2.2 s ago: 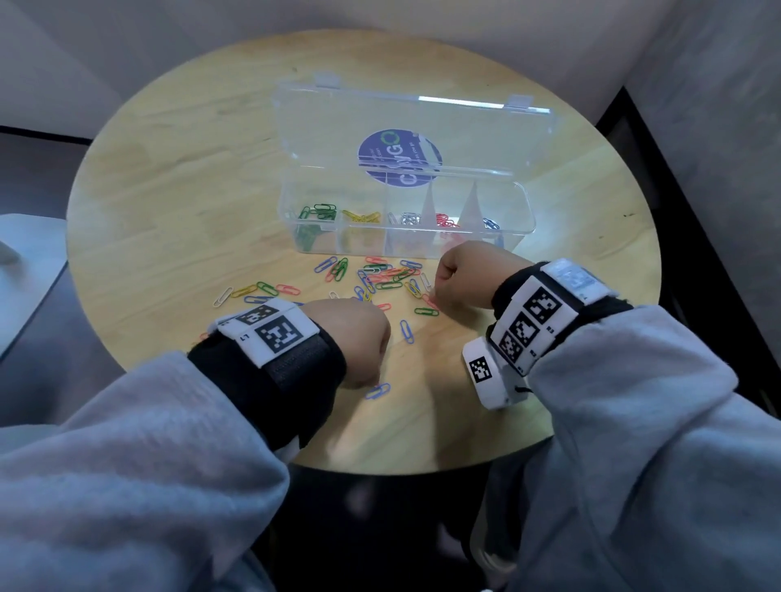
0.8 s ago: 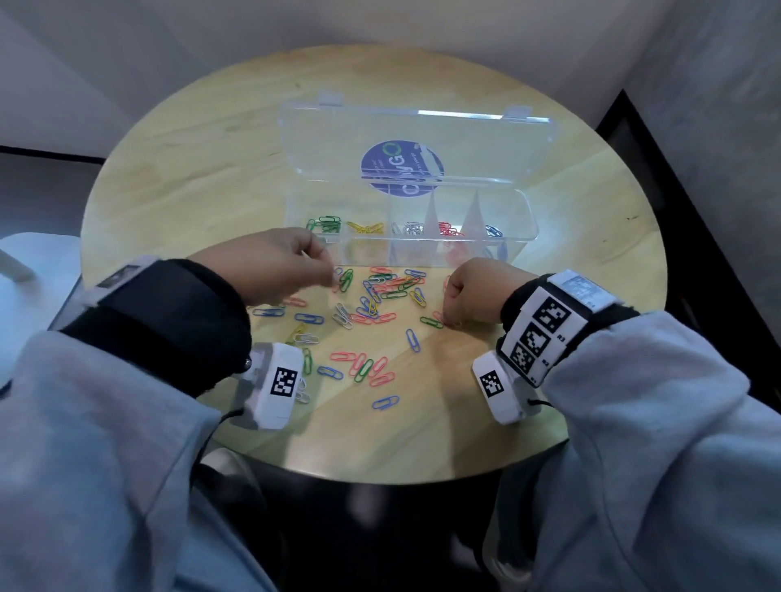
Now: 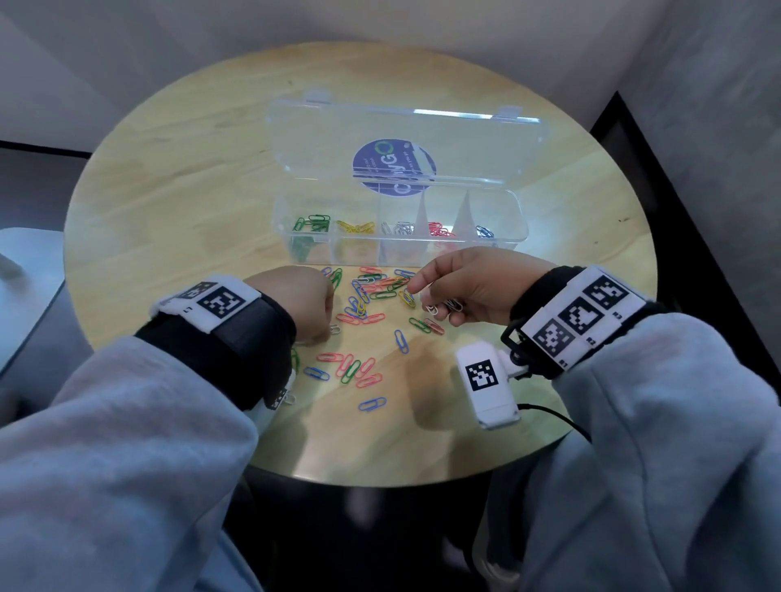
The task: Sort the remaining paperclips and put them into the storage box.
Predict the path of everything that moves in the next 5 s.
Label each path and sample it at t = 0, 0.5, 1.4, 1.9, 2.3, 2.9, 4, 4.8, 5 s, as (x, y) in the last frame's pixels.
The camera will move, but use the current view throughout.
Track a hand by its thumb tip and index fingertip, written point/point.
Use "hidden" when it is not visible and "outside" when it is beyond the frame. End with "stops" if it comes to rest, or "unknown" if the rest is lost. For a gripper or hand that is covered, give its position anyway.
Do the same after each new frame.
bunch of white paperclips: (444, 306) (440, 312) (444, 224) (403, 229) stops
bunch of white paperclips: hidden hidden (334, 247) (390, 204) hidden hidden hidden hidden hidden
left hand: (319, 327)/(326, 323) (326, 342)/(315, 333) (349, 223)/(352, 225) (404, 189)/(404, 185) (430, 193)/(446, 183) (377, 283)/(394, 276) (386, 309)/(389, 300) (406, 300)/(409, 292) (410, 307)/(404, 301)
right hand: (424, 304)/(415, 292) (419, 302)/(410, 307) (447, 217)/(428, 202) (455, 226)/(430, 203) (451, 303)/(447, 307) (429, 296)/(387, 273) (437, 315)/(432, 304) (446, 310)/(445, 299) (450, 316)/(452, 315)

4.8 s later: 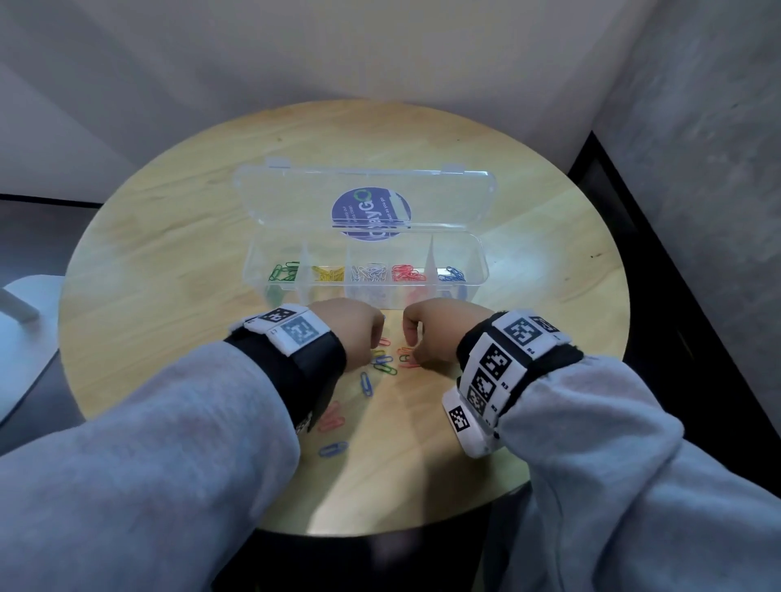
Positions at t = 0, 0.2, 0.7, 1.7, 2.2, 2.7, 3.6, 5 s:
left hand: (371, 342)/(376, 334) (376, 349)/(373, 342) (341, 359)/(330, 339) (314, 326)/(302, 339) (328, 358)/(321, 349) (312, 359)/(298, 357) (157, 305)/(149, 317) (263, 349)/(265, 338)
right hand: (411, 352)/(410, 341) (416, 357)/(416, 357) (416, 358)/(403, 350) (405, 367)/(399, 367) (401, 364)/(403, 357) (404, 369)/(403, 368) (264, 374)/(252, 374) (278, 379)/(233, 357)

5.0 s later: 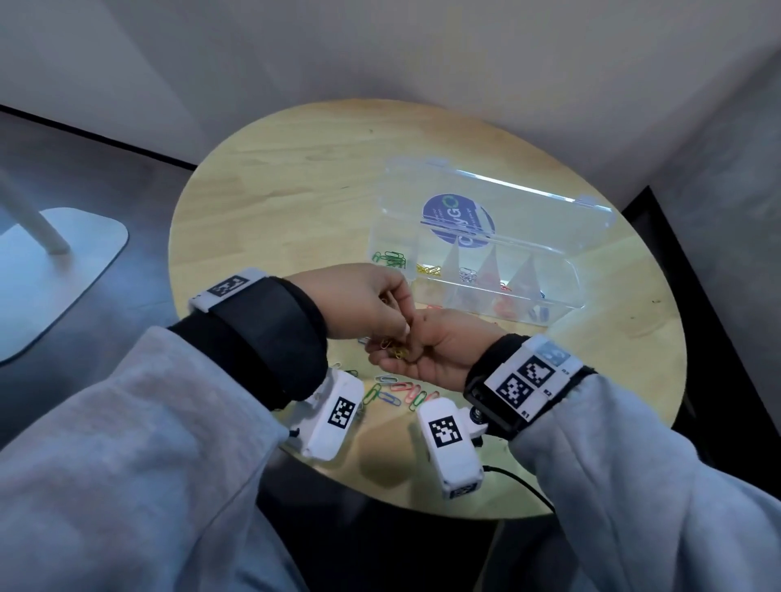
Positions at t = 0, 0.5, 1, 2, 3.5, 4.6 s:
bunch of yellow paperclips: (394, 349) (402, 333) (454, 242) (429, 270) stops
left hand: (408, 330)/(415, 321) (380, 297)/(405, 284) (316, 302)/(339, 294) (333, 339)/(327, 333) (346, 372)/(356, 366) (389, 352)/(380, 346)
right hand: (404, 361)/(372, 332) (413, 350)/(381, 315) (460, 256)/(440, 240) (423, 333)/(402, 316) (410, 351)/(417, 342) (514, 365)/(531, 367)

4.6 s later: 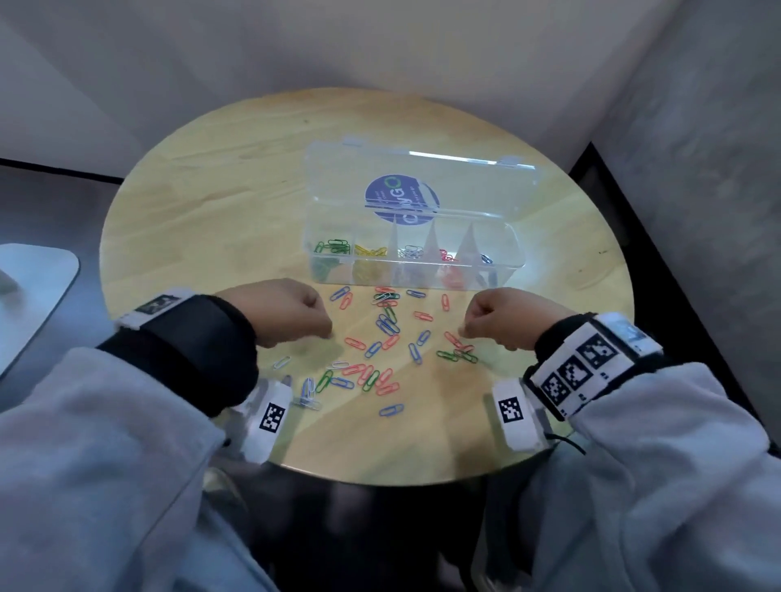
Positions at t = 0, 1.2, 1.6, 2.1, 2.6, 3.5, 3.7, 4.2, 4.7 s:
bunch of green paperclips: hidden (325, 325) (336, 311) hidden hidden (306, 283) (309, 291) hidden hidden
left hand: (332, 337)/(322, 333) (349, 320)/(339, 312) (354, 297)/(347, 282) (376, 384)/(387, 363) (375, 372)/(371, 369) (326, 275)/(331, 256) (333, 282)/(343, 272) (371, 325)/(366, 327) (383, 332)/(386, 328)
right hand: (462, 332)/(475, 331) (452, 318)/(439, 312) (454, 319)/(451, 316) (445, 353)/(446, 354) (444, 313)/(446, 301) (399, 315)/(390, 303) (394, 327)/(397, 323) (401, 349)/(415, 342) (435, 331)/(451, 321)

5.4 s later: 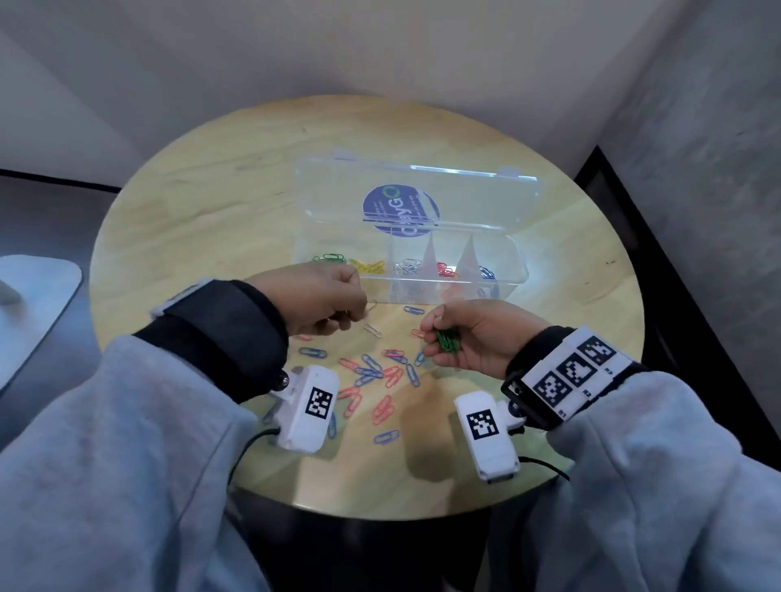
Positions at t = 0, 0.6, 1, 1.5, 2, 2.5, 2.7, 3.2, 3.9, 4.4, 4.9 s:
bunch of green paperclips: hidden (285, 246) (321, 262) hidden hidden hidden hidden hidden hidden hidden hidden
bunch of green paperclips: (448, 339) (366, 248) (322, 264) stops
bunch of white paperclips: hidden hidden hidden hidden hidden hidden hidden hidden (336, 382) (349, 351) hidden
left hand: (356, 316)/(348, 302) (299, 220)/(302, 216) (304, 216)/(324, 203) (239, 316)/(235, 321) (231, 353)/(231, 345) (241, 351)/(238, 351) (248, 328)/(262, 314) (250, 354)/(247, 349) (247, 399)/(247, 388) (251, 404)/(225, 394) (257, 411)/(232, 392)
right hand: (432, 324)/(423, 325) (363, 240)/(347, 230) (349, 233)/(332, 230) (340, 325)/(343, 318) (369, 338)/(364, 326) (383, 363)/(375, 367) (378, 351)/(365, 354) (341, 386)/(323, 374) (351, 381)/(351, 379) (360, 358)/(340, 359) (297, 442)/(304, 400)

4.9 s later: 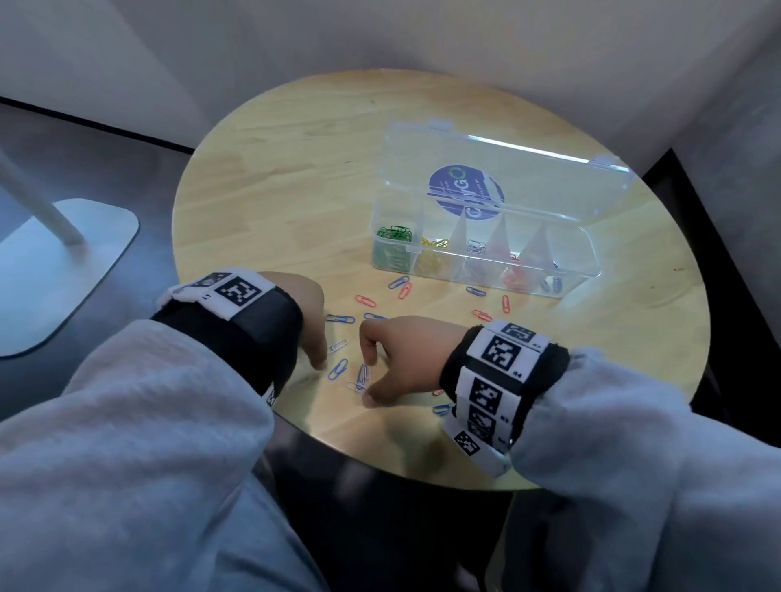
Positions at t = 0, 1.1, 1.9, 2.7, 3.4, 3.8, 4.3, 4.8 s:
bunch of white paperclips: hidden hidden (412, 323) (400, 312) (406, 331) (404, 312) (511, 224) (477, 247)
bunch of white paperclips: hidden (314, 307) hidden (355, 298) (375, 294) hidden hidden hidden
left hand: (324, 367)/(302, 345) (319, 291)/(313, 287) (344, 354)/(335, 348) (398, 290)/(392, 285) (431, 257)/(425, 268) (422, 204)/(441, 242) (275, 316)/(270, 309) (281, 351)/(274, 336)
right hand: (363, 400)/(370, 362) (382, 378)/(373, 367) (419, 338)/(429, 342) (401, 326)/(416, 309) (407, 310)/(385, 310) (418, 296)/(380, 299) (506, 217)/(497, 201) (491, 228)/(480, 226)

